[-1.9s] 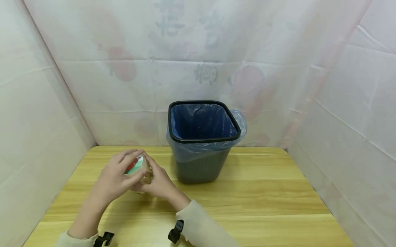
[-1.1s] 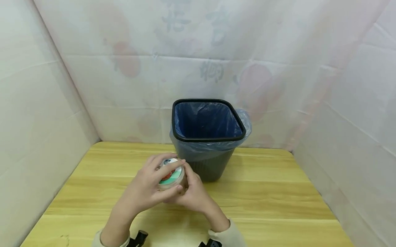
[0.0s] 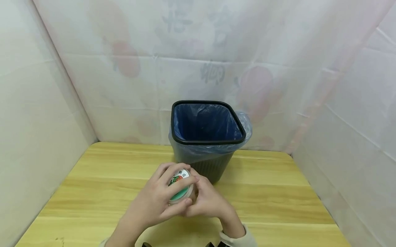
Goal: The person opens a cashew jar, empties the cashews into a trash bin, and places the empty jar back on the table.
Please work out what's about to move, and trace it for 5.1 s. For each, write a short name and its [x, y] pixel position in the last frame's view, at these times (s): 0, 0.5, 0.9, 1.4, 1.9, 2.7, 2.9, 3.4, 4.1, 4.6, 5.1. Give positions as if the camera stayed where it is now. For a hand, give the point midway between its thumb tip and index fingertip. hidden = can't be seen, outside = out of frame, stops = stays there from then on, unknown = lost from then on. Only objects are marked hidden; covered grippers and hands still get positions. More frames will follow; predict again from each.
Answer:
clear plastic cashew jar: [186, 191] [185, 191] [186, 190] [191, 182] [192, 186] [195, 193] [194, 191] [193, 187] [195, 189] [198, 190] [196, 186]
round jar lid with white and green label: [179, 185] [178, 186] [177, 185] [182, 177] [176, 177] [179, 187] [179, 185] [176, 178] [176, 180] [178, 182] [177, 179]
left hand: [200, 189] [199, 189] [200, 189] [204, 177] [197, 178] [199, 192] [198, 187] [195, 179] [194, 183] [194, 188] [193, 183]
right hand: [181, 192] [180, 191] [179, 191] [186, 179] [190, 183] [188, 194] [188, 193] [186, 187] [191, 187] stops

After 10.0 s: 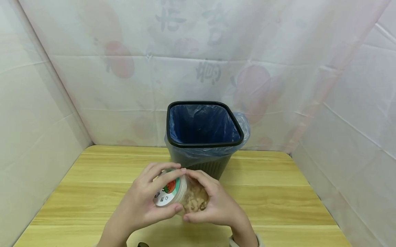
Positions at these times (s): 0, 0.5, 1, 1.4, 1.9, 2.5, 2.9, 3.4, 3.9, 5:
left hand: [189, 189] [188, 185] [192, 195] [191, 193] [188, 184] [187, 185] [192, 197] [191, 191] [189, 182] [190, 192]

